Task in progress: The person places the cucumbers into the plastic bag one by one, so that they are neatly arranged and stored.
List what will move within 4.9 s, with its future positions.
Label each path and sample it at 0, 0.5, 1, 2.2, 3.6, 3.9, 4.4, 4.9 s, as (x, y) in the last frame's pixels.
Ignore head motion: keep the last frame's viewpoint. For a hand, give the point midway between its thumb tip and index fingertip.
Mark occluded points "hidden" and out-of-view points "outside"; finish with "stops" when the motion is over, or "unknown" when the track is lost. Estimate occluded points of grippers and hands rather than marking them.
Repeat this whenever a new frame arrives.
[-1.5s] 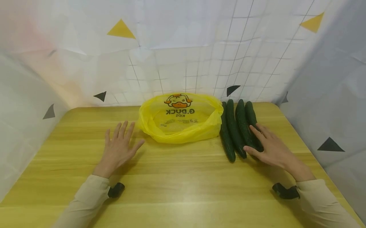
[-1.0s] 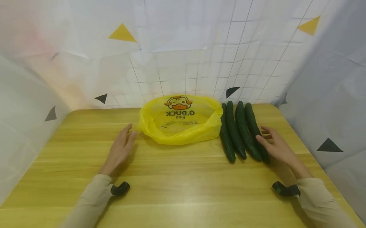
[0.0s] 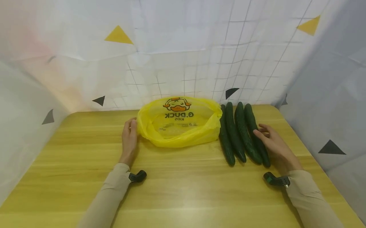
dark green cucumber: (254, 133) (254, 133) (252, 128) (258, 123) (248, 87) (242, 80) (230, 81) (221, 73)
right hand: (261, 127) (258, 125) (256, 125) (268, 115) (258, 100) (255, 96) (247, 91) (239, 88)

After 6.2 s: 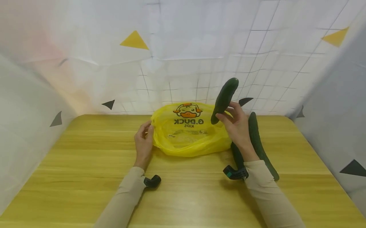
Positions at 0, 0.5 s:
dark green cucumber: (224, 100) (209, 109)
right hand: (224, 109) (216, 115)

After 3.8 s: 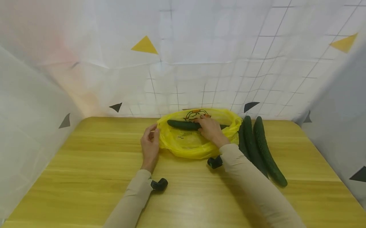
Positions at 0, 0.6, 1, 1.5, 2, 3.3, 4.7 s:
right hand: (200, 126) (204, 124) (211, 125) (218, 129) (234, 131) (267, 134) (267, 141)

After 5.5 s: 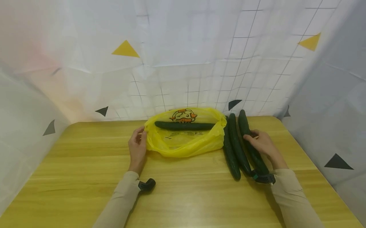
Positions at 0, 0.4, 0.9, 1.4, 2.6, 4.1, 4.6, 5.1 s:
dark green cucumber: (250, 144) (251, 134) (250, 125) (251, 117) (259, 97) (231, 96) (221, 96) (214, 99)
right hand: (251, 133) (256, 123) (255, 119) (255, 115) (258, 104) (228, 104) (220, 106) (216, 110)

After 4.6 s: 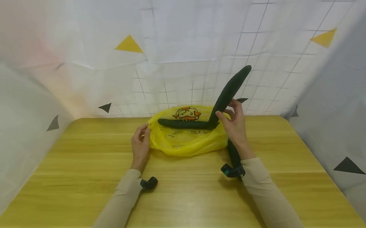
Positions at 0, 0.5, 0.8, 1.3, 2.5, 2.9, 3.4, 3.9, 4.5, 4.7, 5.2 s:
dark green cucumber: (227, 95) (220, 98) (213, 100) (202, 108) (185, 124) (183, 128) (183, 132) stops
right hand: (225, 105) (221, 108) (217, 111) (210, 116) (196, 127) (194, 130) (194, 132) (194, 132) (196, 132) (197, 132) (207, 125)

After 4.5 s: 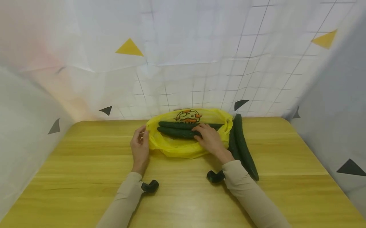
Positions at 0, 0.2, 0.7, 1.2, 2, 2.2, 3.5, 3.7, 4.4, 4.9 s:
dark green cucumber: (242, 147) (242, 147) (242, 147) (242, 147) (242, 147) (242, 147) (247, 150) (247, 150) (249, 149) (250, 141)
right hand: (196, 134) (198, 134) (208, 127) (225, 121) (246, 127) (245, 130) (245, 135) (245, 135) (248, 132) (251, 125)

